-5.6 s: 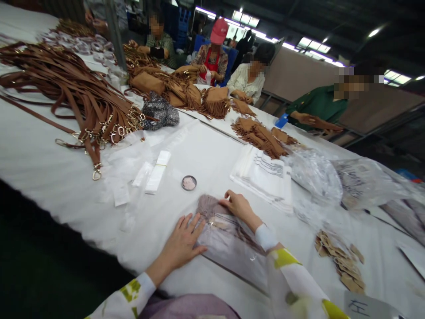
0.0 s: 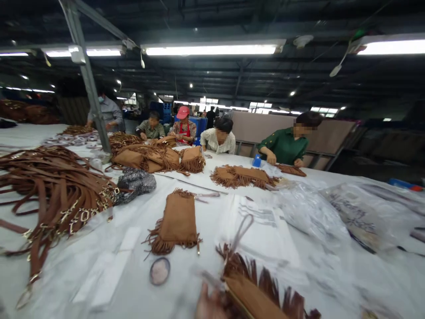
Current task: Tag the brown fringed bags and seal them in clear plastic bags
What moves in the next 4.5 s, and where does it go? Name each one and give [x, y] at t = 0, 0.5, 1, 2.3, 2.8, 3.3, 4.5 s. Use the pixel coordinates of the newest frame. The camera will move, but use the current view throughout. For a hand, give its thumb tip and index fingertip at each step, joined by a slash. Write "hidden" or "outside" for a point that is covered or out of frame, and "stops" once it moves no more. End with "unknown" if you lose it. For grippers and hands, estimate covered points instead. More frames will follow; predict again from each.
brown fringed bag: [262, 300] outside outside outside outside outside outside
left hand: [217, 278]/[239, 283] outside outside unknown

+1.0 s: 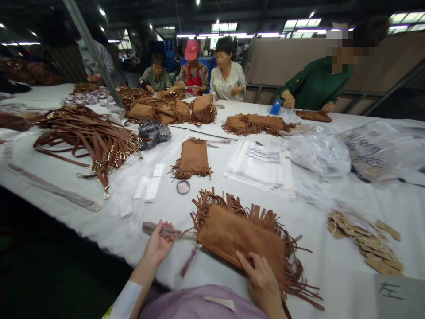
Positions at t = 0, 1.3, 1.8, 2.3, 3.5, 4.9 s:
brown fringed bag: [242, 242] [243, 242] [243, 242] [243, 242] [246, 247] [234, 223]
brown paper hang tag: hidden hidden [346, 234] [329, 245] [237, 239] hidden
right hand: [255, 267]/[238, 250] [324, 249]/[316, 246] [344, 235]/[339, 235] [293, 238]/[287, 236] [207, 230]/[206, 236] [207, 228]/[206, 232]

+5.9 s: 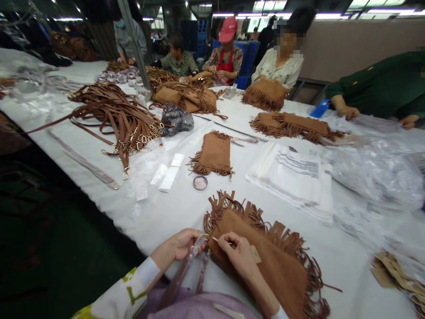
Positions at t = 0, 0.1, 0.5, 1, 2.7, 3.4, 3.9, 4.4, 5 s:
brown fringed bag: [262, 261] [262, 261] [259, 258] [260, 257] hidden hidden hidden [254, 237] [257, 264]
brown paper hang tag: [255, 255] [254, 255] [251, 254] [249, 255] hidden hidden hidden [204, 234] hidden
left hand: [207, 236]/[205, 241] [207, 239]/[205, 240] [207, 240]/[203, 242] [205, 228]/[201, 232] unknown
right hand: [220, 237]/[219, 246] [218, 237]/[217, 246] [214, 236]/[213, 245] [211, 235]/[207, 234] unknown

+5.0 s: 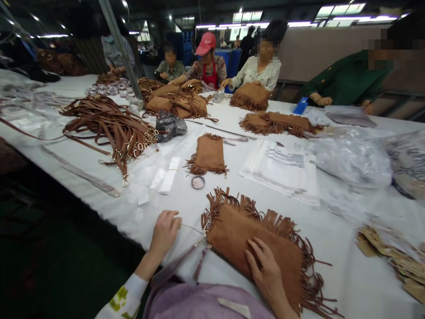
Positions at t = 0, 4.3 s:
brown fringed bag: [256, 248] [275, 251]
left hand: [180, 219]/[181, 215] [249, 227]/[252, 214]

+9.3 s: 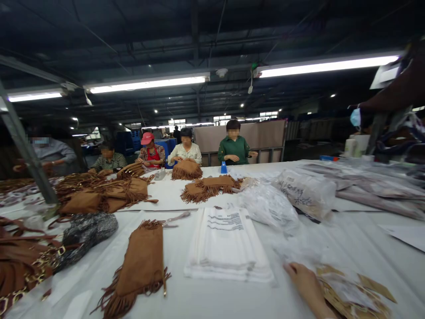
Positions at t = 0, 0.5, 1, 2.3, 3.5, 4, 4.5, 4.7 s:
small clear plastic packet: [287, 257] [299, 253] outside outside outside stops
right hand: [286, 263]/[289, 271] [300, 249]/[303, 249] outside outside outside outside outside [258, 317]/[258, 315]

